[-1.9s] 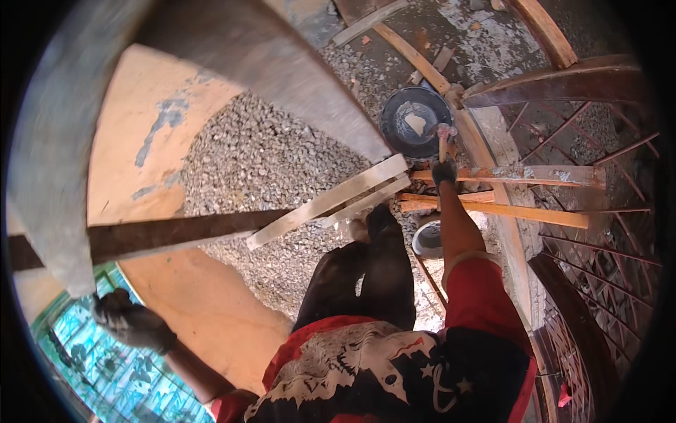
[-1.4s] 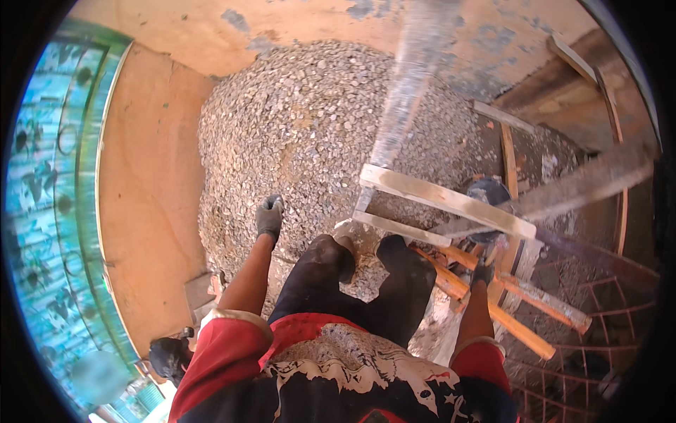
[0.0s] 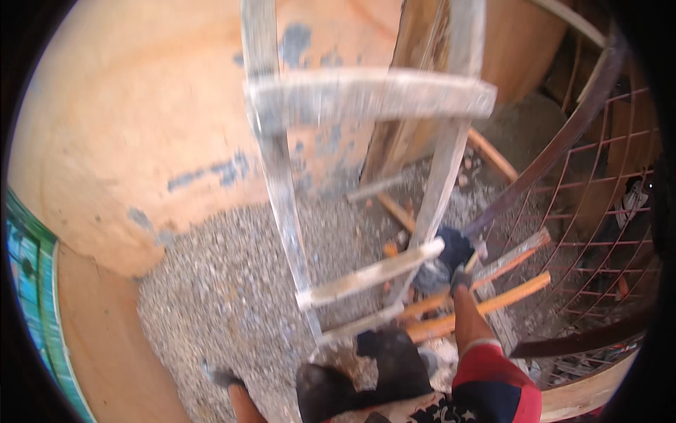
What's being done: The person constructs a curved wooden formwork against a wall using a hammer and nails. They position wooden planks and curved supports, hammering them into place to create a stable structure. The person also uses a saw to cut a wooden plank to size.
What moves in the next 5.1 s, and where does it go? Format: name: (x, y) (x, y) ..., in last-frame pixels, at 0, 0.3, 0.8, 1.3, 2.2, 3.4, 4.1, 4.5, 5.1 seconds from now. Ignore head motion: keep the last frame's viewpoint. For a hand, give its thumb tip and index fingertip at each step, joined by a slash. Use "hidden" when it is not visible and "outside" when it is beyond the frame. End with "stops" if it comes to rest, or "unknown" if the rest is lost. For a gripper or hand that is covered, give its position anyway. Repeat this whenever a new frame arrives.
black plastic bucket: (441, 259) (465, 278) (490, 284) (540, 233) hidden outside hidden hidden hidden
claw hammer with wooden handle: (473, 261) (485, 281) (503, 300) (544, 294) hidden outside outside stops
left hand: (224, 355)/(217, 354) (133, 284)/(130, 270) unknown
right hand: (459, 264)/(463, 269) (473, 286)/(474, 290) (498, 297)/(499, 299) (534, 294)/(537, 295) unknown

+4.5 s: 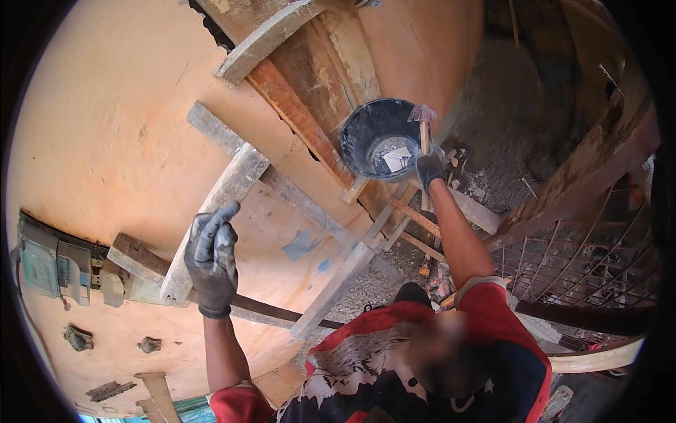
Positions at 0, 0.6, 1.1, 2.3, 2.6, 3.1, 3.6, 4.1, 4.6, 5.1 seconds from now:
black plastic bucket: (384, 140) (392, 136) (371, 134) stops
claw hammer with wooden handle: (425, 137) (429, 140) (438, 138) (320, 26) (324, 21) (333, 13) (303, 28) (281, 29) (285, 31) outside
left hand: (225, 226)/(232, 210) (197, 75)/(216, 65) (248, 40)/(257, 37) (246, 51)/(252, 40) (249, 50)/(256, 37) (236, 87)/(233, 50) (246, 81)/(232, 55) (253, 75)/(233, 56) (250, 74)/(232, 56) (249, 76)/(229, 59)
right hand: (416, 150)/(427, 141) (420, 150)/(431, 140) (430, 152)/(441, 139) (284, 38)/(288, 9) (287, 30)/(306, 0) (316, 52)/(329, 11) (311, 65)/(316, 28) (295, 59)/(298, 24) (306, 56)/(304, 32) (310, 41)/(310, 10)

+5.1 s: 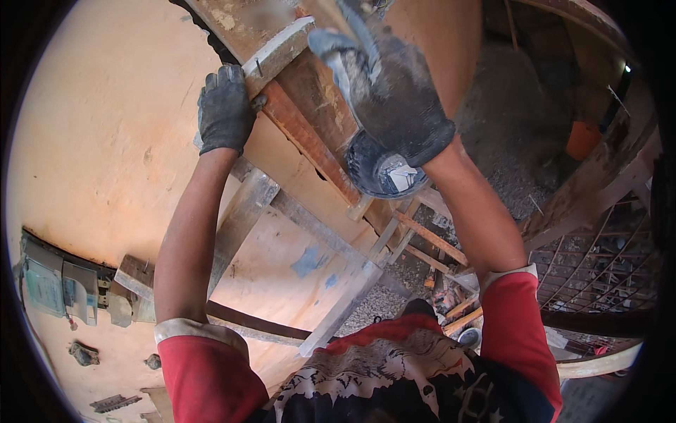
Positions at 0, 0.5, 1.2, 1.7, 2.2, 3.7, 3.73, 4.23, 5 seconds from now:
claw hammer with wooden handle: (336, 16) (320, 35) (305, 57) (321, 41) (317, 42) (456, 141) (464, 152) (477, 233) (481, 279)
left hand: (260, 92)/(239, 74) (262, 95)/(242, 78) (260, 87)/(242, 70) (265, 88)/(244, 70) (264, 85)/(246, 70) (328, 116)/(285, 94) (328, 119)/(285, 106) (306, 109)/(267, 122) (325, 145)/(324, 140)
right hand: (328, 63)/(327, 28) outside (315, 85)/(318, 59) (331, 88)/(343, 53) (334, 85)/(340, 48) (429, 163)/(436, 142) (437, 175)/(441, 157) (462, 246)/(463, 239) (465, 291)/(468, 285)

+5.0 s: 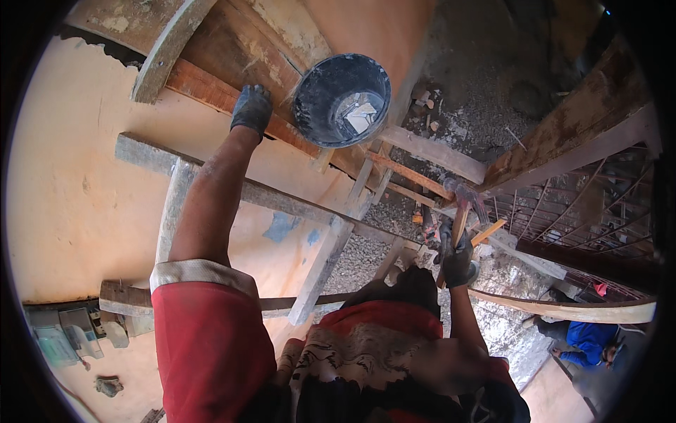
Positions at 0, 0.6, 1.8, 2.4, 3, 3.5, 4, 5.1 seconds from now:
claw hammer with wooden handle: (461, 220) (450, 189) (336, 120) (348, 116) stops
cement-stained orange wooden plank: (418, 290) (418, 290) (418, 290) (418, 290) (418, 290) (462, 229) (461, 241) (340, 349)
left hand: (262, 108)/(261, 102) (264, 105)/(265, 101) (334, 276)/(316, 266) (331, 275)/(314, 266) (314, 282)/(294, 277) unknown
right hand: (444, 236)/(447, 228) (437, 217)/(447, 202) (334, 111)/(337, 101) (335, 83)/(330, 59) (471, 230)/(477, 232) (480, 212)/(489, 203) (471, 240)/(476, 234) unknown

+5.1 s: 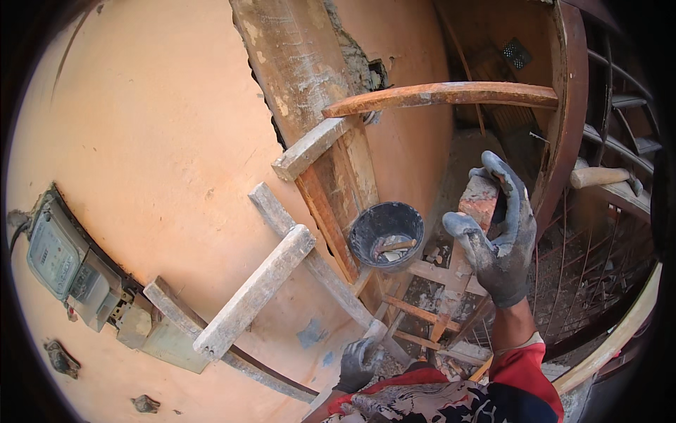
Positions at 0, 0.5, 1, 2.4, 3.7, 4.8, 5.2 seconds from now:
cement-stained orange wooden plank: (465, 249) (337, 148) (309, 108) (277, 83) (292, 113) (284, 65) (282, 66)
left hand: (384, 354)/(371, 335) (391, 232)/(375, 217) (327, 119)/(317, 120) (295, 165)/(298, 157) (291, 151)/(292, 144) (298, 153)/(297, 145) (298, 154)/(297, 145)
right hand: (452, 220)/(491, 160) (381, 181)/(418, 123) (364, 253)/(385, 220) (319, 190)/(336, 163) (311, 168)/(329, 155) stops

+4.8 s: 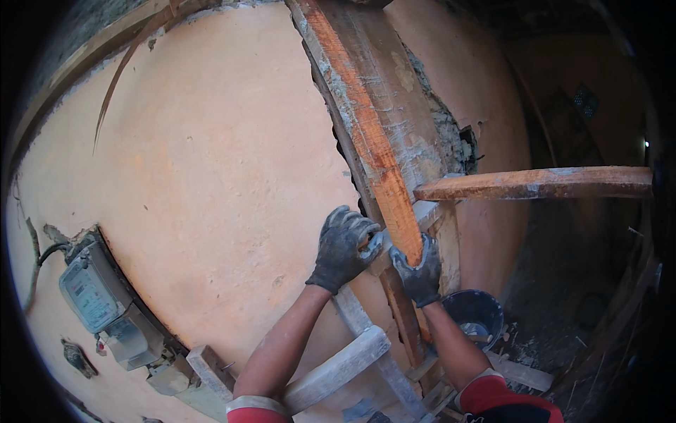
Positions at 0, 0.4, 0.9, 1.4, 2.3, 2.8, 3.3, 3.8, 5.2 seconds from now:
cement-stained orange wooden plank: (364, 127) (364, 128) (359, 132) (361, 128) (361, 132) (363, 137) (381, 166) (375, 175) (366, 166)
left hand: (378, 238)/(377, 228) (377, 240)/(377, 229) (376, 243)/(377, 229) (376, 242)/(377, 230) (378, 240)/(379, 227) (378, 240)/(379, 227) (362, 227)/(369, 212) (352, 223)/(357, 195) (361, 232)/(362, 202)

